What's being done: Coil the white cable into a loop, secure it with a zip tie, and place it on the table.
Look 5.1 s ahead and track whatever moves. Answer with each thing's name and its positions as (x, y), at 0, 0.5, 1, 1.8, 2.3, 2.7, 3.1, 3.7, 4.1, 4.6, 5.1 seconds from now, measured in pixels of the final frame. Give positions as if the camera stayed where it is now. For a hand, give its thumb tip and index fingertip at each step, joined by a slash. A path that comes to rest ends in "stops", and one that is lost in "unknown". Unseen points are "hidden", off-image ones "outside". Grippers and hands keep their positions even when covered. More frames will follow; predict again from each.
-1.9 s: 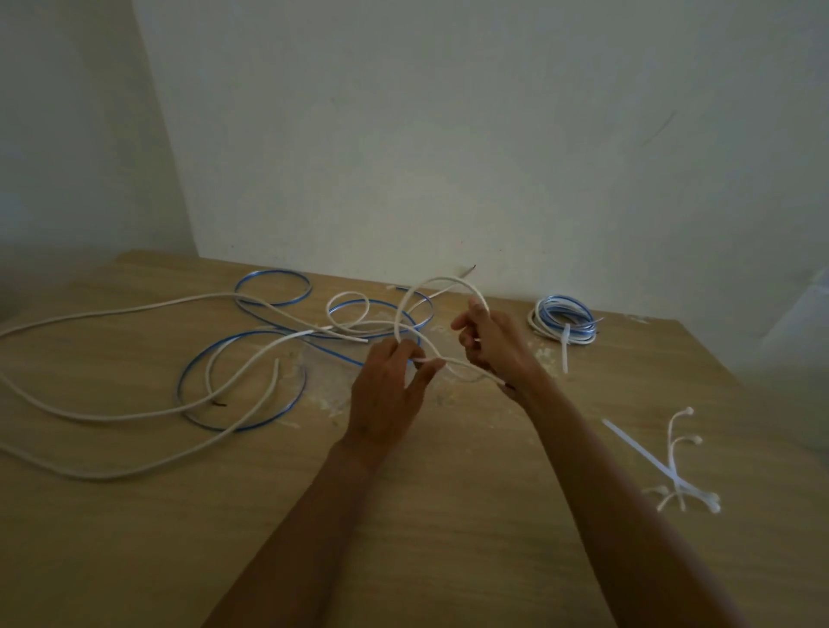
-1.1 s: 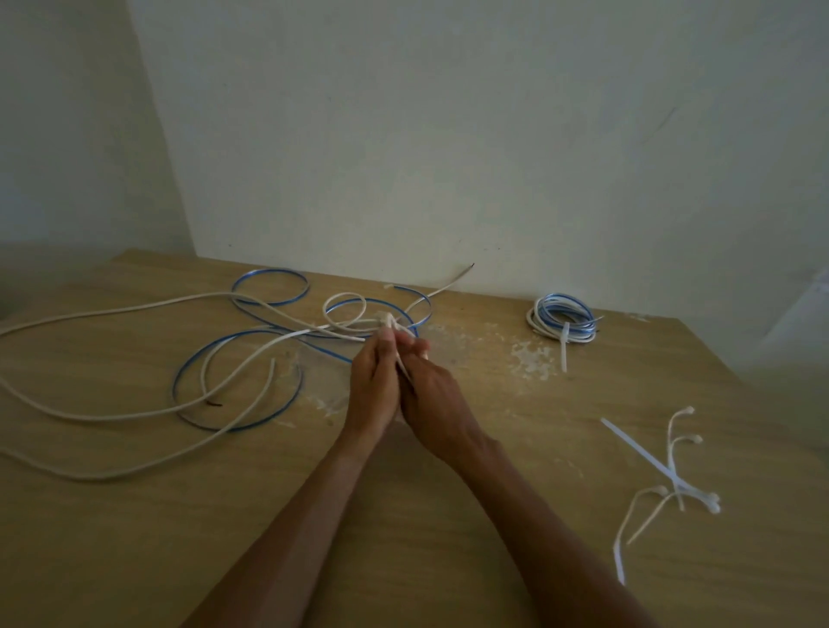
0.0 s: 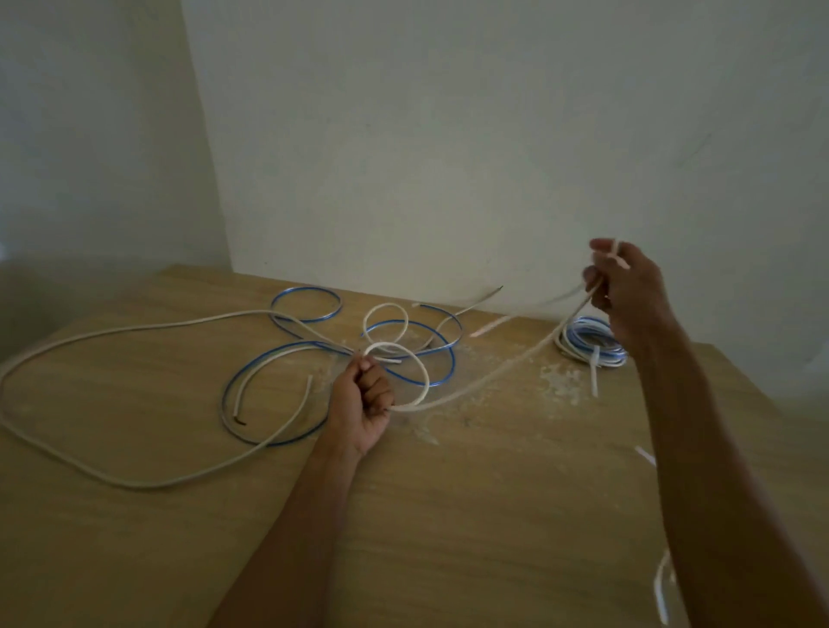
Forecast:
white cable: (434, 386) (465, 379) (430, 379) (424, 394) (419, 394) (423, 402) (456, 421) (455, 436) (438, 415) (454, 401) (454, 397)
left hand: (367, 357)/(366, 371) (389, 354)/(393, 383) (394, 346)/(405, 374) (397, 353)/(399, 367) (362, 346)/(368, 370) (372, 347)/(370, 365) (423, 353)/(420, 386) (420, 361)/(417, 397) (384, 343)/(393, 380) (417, 357)/(414, 384) (418, 349)/(432, 379)
right hand: (595, 260)/(592, 249) (547, 258)/(546, 259) (491, 319)/(482, 299) (447, 399)/(436, 404) (462, 410)/(454, 417) (509, 387)/(537, 369) (492, 369)/(472, 374) (470, 389)/(466, 376) (507, 425)/(534, 430) (566, 371)/(562, 363) (541, 358)/(534, 348)

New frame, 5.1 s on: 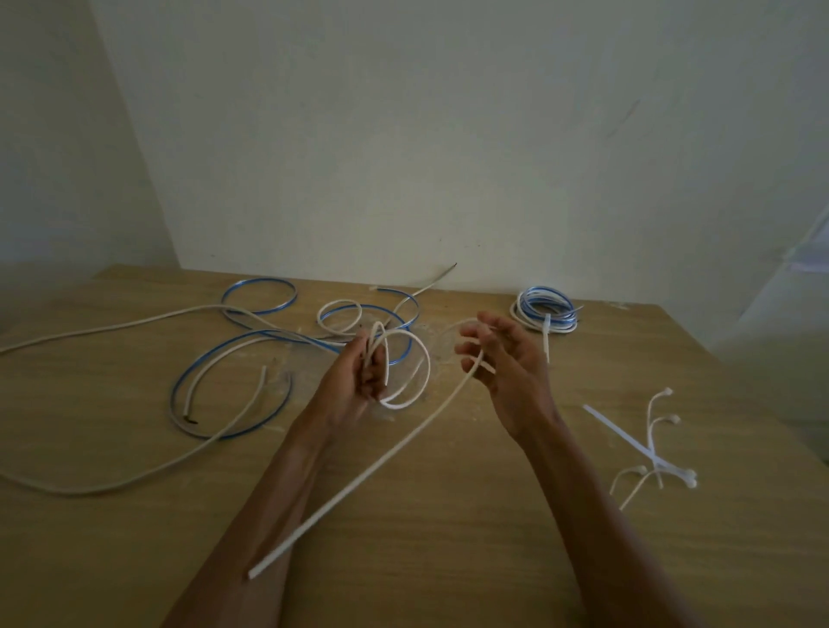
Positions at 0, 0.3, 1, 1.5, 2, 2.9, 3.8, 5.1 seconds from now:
white cable: (404, 373) (409, 393) (425, 389) (364, 346) (405, 357) (421, 412) (403, 375) (417, 403)
white zip tie: (637, 444) (637, 444) (637, 444) (637, 444) (637, 444) (637, 444) (505, 318) (405, 339)
left hand: (367, 330)/(382, 358) (418, 343)/(421, 373) (394, 332)/(399, 371) (311, 327)/(325, 347) (356, 328)/(369, 355) (395, 364)/(398, 381) (365, 356)/(371, 364) (413, 342)/(399, 349)
right hand: (484, 327)/(477, 319) (428, 357)/(407, 357) (457, 343)/(450, 365) (410, 402)/(392, 379) (456, 356)/(456, 338) (438, 367)/(425, 354) (545, 275)/(542, 267) (436, 374)/(434, 356)

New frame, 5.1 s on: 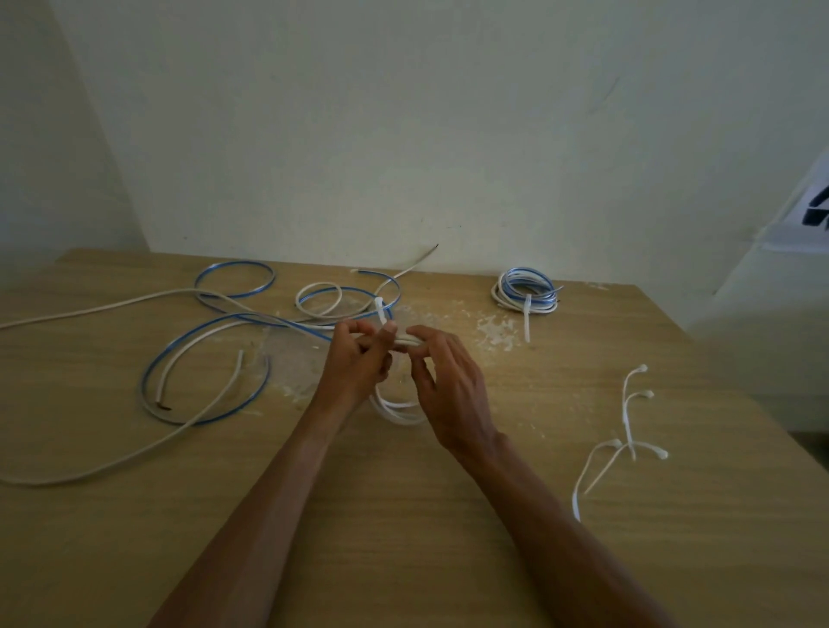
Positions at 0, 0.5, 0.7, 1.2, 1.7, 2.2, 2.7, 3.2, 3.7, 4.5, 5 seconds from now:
white cable: (398, 383) (390, 380) (402, 385) (406, 391) (408, 388) (410, 389) (410, 392) (412, 394) (393, 389) (407, 399) (400, 401)
white zip tie: (382, 317) (365, 315) (402, 320) (403, 339) (417, 333) (415, 335) (419, 344) (421, 342) (398, 325) (412, 317) (385, 312)
left hand: (393, 323)/(379, 330) (378, 330)/(385, 328) (399, 331)/(401, 321) (411, 341)/(407, 337) (411, 336)/(404, 336) (405, 339)/(416, 306) (412, 345)/(407, 342) (410, 345)/(405, 341) (396, 334)/(397, 326) (406, 338)/(411, 333) (395, 336)/(399, 332)
right hand: (416, 355)/(414, 336) (397, 366)/(396, 365) (404, 347)/(414, 332) (407, 333)/(401, 322) (429, 329)/(427, 322) (423, 333)/(422, 323) (430, 327)/(429, 322) (454, 310)/(453, 310) (410, 355)/(407, 358) (425, 358)/(422, 355) (401, 363)/(404, 364)

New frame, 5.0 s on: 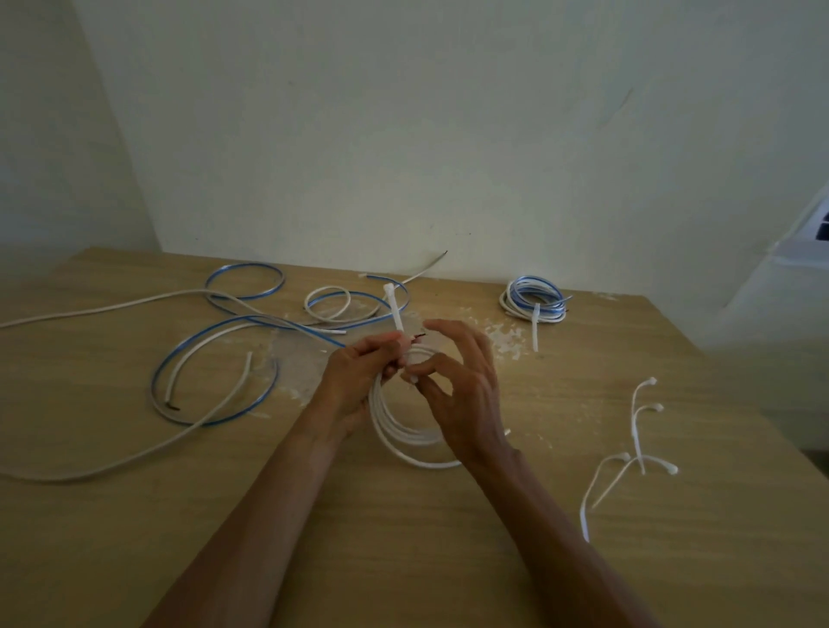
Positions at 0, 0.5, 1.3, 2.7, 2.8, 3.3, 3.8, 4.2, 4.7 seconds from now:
white zip tie: (396, 319) (416, 326) (424, 343) (420, 346) (421, 346) (429, 346) (429, 348) (429, 348) (416, 341)
left hand: (404, 342)/(408, 338) (413, 343)/(412, 334) (424, 341)/(426, 325) (413, 344)/(418, 330) (415, 344)/(419, 330) (426, 344)/(428, 337) (419, 347)/(428, 336) (419, 344)/(426, 336) (412, 338)/(415, 326)
right hand: (410, 370)/(413, 370) (421, 347)/(437, 327) (423, 351)/(424, 330) (418, 362)/(424, 362) (420, 359)/(425, 360) (426, 357)/(424, 340) (432, 352)/(427, 335) (430, 348)/(439, 342) (415, 358)/(433, 336)

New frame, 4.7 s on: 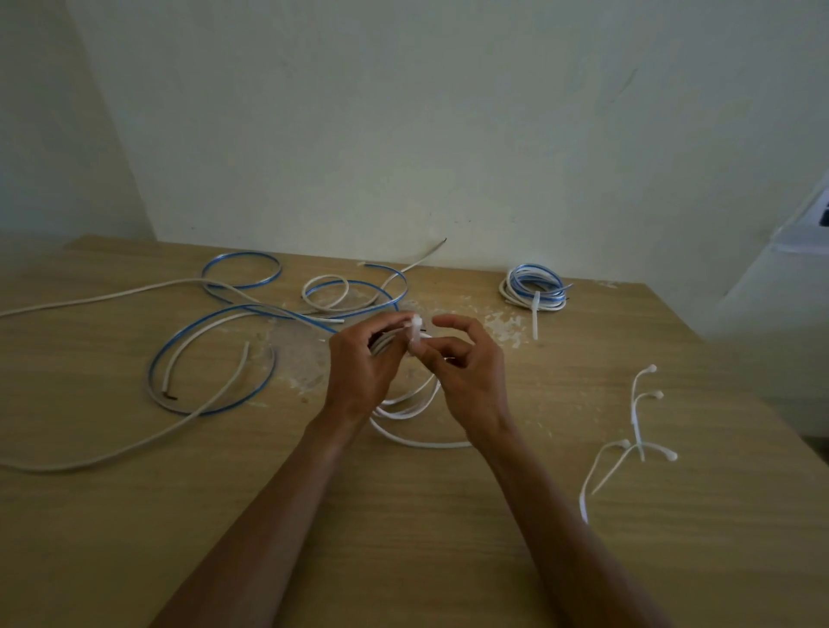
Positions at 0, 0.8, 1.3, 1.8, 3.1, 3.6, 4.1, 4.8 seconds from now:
white cable: (409, 394) (418, 394) (399, 387) (417, 393) (418, 395) (416, 404) (427, 407) (425, 404)
white zip tie: (414, 329) (428, 340) (404, 334) (426, 333) (431, 310) (430, 319) (446, 317) (443, 321)
left hand: (411, 327)/(414, 314) (428, 338)/(429, 322) (397, 327)/(397, 317) (420, 354)/(416, 348) (413, 343)/(414, 336) (415, 348)/(417, 343) (444, 349)/(444, 350) (414, 337)/(410, 361)
right hand: (414, 347)/(432, 324) (429, 337)/(433, 329) (414, 353)/(412, 350) (428, 302)/(428, 299) (424, 348)/(427, 335) (425, 349)/(427, 341) (444, 345)/(443, 340) (464, 320)/(482, 308)

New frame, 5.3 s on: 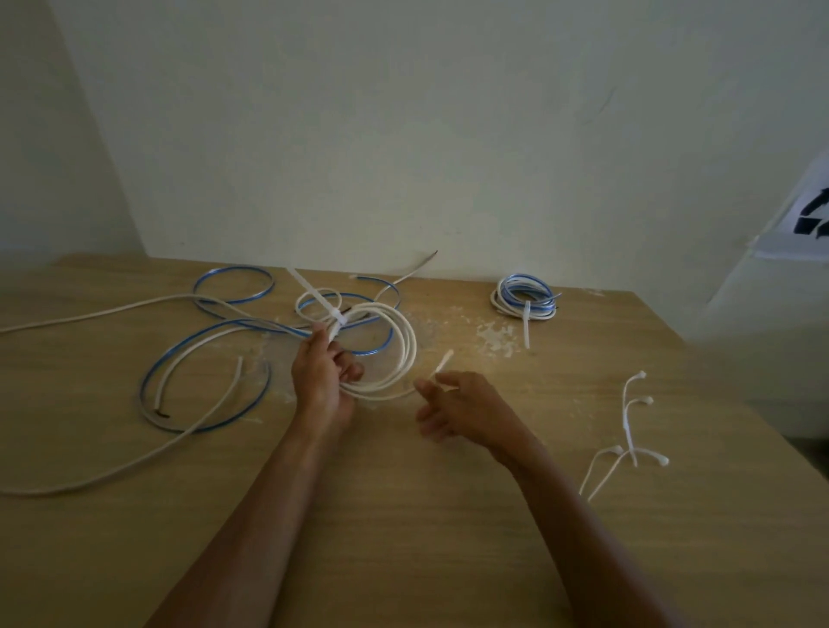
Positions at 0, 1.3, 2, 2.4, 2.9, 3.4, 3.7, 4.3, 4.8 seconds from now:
white cable: (376, 352) (413, 402) (432, 419) (436, 419) (424, 399) (423, 405) (418, 405) (424, 412) (434, 423)
white zip tie: (320, 299) (408, 327) (453, 329) (452, 348) (429, 330) (439, 335) (429, 329) (445, 337) (458, 344)
left hand: (323, 328)/(337, 332) (397, 332)/(405, 360) (446, 376)/(432, 373) (445, 377)/(438, 367) (414, 348)/(417, 352) (420, 354)/(422, 356) (412, 348)/(415, 352) (426, 354)/(430, 357) (445, 369)/(447, 368)
right hand: (418, 380)/(423, 396) (447, 358)/(440, 343) (441, 357)/(439, 371) (463, 346)/(442, 358) (459, 356)/(454, 350) (458, 361)/(455, 357) (450, 363)/(448, 362) (445, 366)/(449, 356) (458, 345)/(454, 340)

